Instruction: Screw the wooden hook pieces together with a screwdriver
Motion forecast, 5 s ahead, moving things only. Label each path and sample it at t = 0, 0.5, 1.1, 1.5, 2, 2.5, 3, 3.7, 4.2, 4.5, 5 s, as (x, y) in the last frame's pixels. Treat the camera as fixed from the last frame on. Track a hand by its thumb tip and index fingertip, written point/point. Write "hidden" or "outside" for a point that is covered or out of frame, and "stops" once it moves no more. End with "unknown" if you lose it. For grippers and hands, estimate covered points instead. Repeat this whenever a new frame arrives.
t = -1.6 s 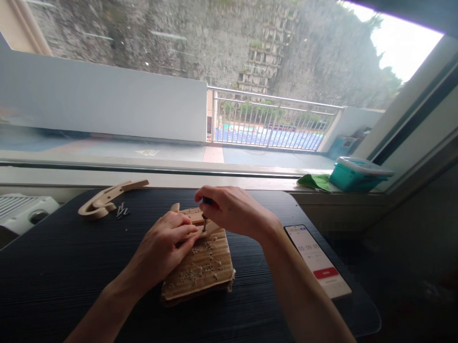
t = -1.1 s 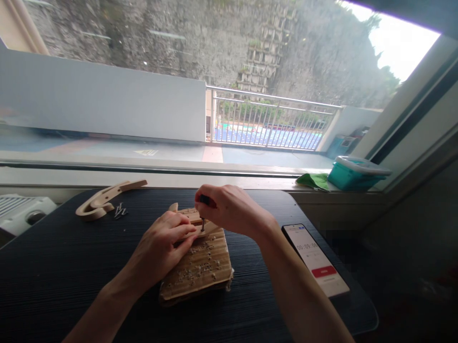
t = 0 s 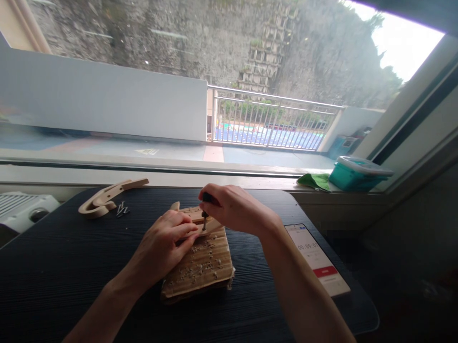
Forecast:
right hand: (203, 204)/(202, 206) (201, 204)/(197, 204) (204, 196)/(212, 199) (204, 199)/(197, 200) (203, 197)/(205, 204) (204, 197)/(206, 202) (204, 202)/(196, 202) (204, 204)/(191, 202) (205, 197)/(208, 203) (204, 200)/(198, 203) (202, 203)/(204, 204)

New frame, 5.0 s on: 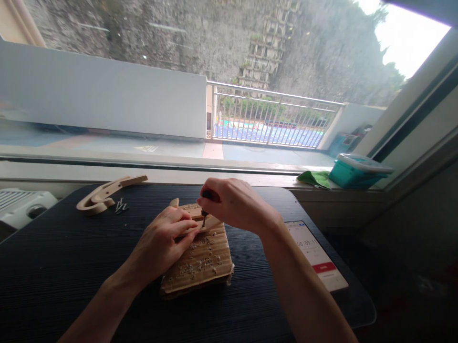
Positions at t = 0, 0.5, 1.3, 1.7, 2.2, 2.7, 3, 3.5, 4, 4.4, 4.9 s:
right hand: (201, 200)/(204, 200) (204, 192)/(209, 198) (200, 196)/(207, 199) (197, 201)/(196, 208) (207, 187)/(207, 192) (198, 198)/(203, 200) (203, 191)/(204, 196) (201, 194)/(201, 199) (201, 197)/(204, 207) (201, 193)/(203, 195) (204, 199)/(194, 198)

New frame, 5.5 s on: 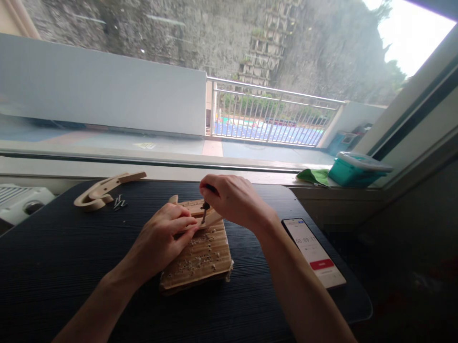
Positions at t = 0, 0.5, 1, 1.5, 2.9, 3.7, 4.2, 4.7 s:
right hand: (204, 188)/(203, 194) (203, 191)/(204, 195) (200, 202)/(195, 203) (202, 193)/(209, 196) (197, 195)/(199, 202) (201, 193)/(195, 198) (200, 189)/(207, 196) (202, 194)/(193, 192)

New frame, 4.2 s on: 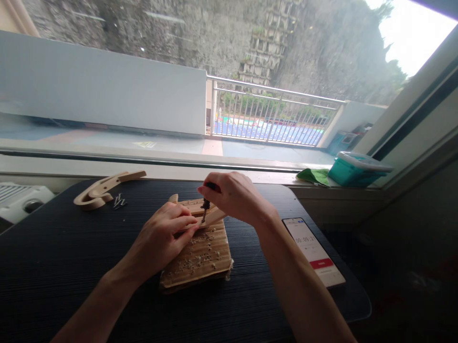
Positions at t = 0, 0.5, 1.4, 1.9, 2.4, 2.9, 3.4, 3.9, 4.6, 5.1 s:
right hand: (200, 188)/(207, 195) (202, 193)/(193, 191) (203, 190)/(195, 192) (202, 186)/(202, 192) (202, 189)/(199, 195) (197, 192)/(195, 196) (201, 189)/(205, 198) (197, 188)/(195, 194) (198, 188)/(206, 195) (205, 193)/(200, 192)

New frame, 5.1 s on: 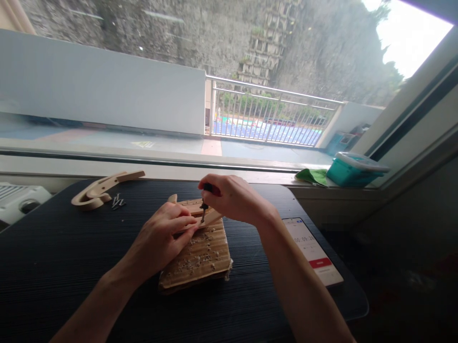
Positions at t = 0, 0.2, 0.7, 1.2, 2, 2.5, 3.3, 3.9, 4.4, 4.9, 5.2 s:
left hand: (196, 227)/(199, 225) (196, 227)/(199, 225) (190, 223)/(196, 211) (187, 229)/(187, 200) (184, 225)/(183, 194) stops
right hand: (205, 193)/(200, 192) (204, 194)/(203, 195) (200, 193)/(201, 196) (200, 193)/(204, 198) (199, 195)/(199, 199) (196, 194)/(201, 197) (200, 189)/(205, 192) (198, 194)/(192, 198) (195, 197)/(202, 205) (196, 196)/(204, 201) (191, 197)/(202, 200)

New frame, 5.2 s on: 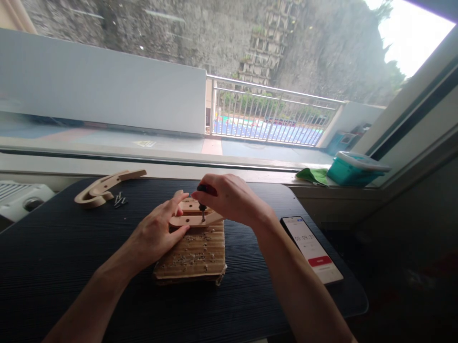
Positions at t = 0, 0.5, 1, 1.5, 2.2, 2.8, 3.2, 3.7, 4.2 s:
cardboard block with wooden hooks attached: (193, 242) (193, 242) (200, 243) (202, 244) (199, 244) (198, 244) (196, 244) (204, 244) (203, 244)
left hand: (188, 222)/(186, 192) (183, 219)/(166, 181) (190, 220)/(174, 185) (186, 218)/(186, 201) (188, 225)/(191, 209) (184, 228)/(189, 198) (183, 226)/(186, 195) (187, 231)/(193, 204) (188, 229)/(192, 203)
right hand: (193, 194)/(204, 198) (198, 192)/(205, 196) (203, 188)/(205, 191) (200, 196)/(198, 201) (199, 190)/(208, 195) (198, 193)/(200, 194) (198, 194)/(201, 194) (202, 194)/(200, 196) (198, 193)/(205, 194)

